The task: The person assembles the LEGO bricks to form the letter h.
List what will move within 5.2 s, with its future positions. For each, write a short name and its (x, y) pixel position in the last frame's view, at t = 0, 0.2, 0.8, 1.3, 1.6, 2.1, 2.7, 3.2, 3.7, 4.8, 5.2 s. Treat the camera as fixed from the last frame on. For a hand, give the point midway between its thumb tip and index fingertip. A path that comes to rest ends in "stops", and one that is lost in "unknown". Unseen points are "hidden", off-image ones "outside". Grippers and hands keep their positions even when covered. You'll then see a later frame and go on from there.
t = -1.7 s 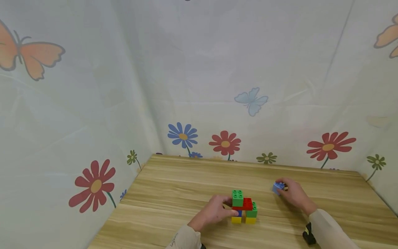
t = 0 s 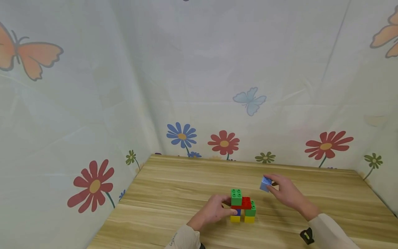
light blue LEGO brick: (266, 184) (264, 183) (258, 182) (252, 183) (248, 183) (243, 185) (240, 187) (237, 188) stops
right hand: (259, 180) (258, 179) (253, 178) (246, 178) (242, 179) (237, 181) (233, 183) (231, 185) (230, 186) (230, 189) (230, 190)

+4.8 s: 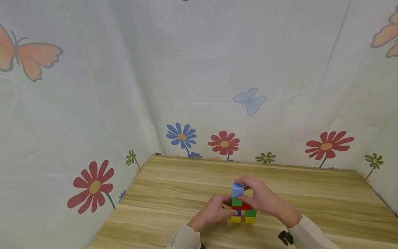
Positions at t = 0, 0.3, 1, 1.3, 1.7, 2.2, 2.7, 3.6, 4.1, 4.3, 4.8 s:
light blue LEGO brick: (238, 190) (238, 190) (237, 191) (237, 191) (237, 191) (237, 191) (238, 190) (239, 182) (237, 176) stops
right hand: (230, 190) (230, 191) (230, 190) (230, 190) (230, 191) (231, 190) (231, 189) (249, 201) stops

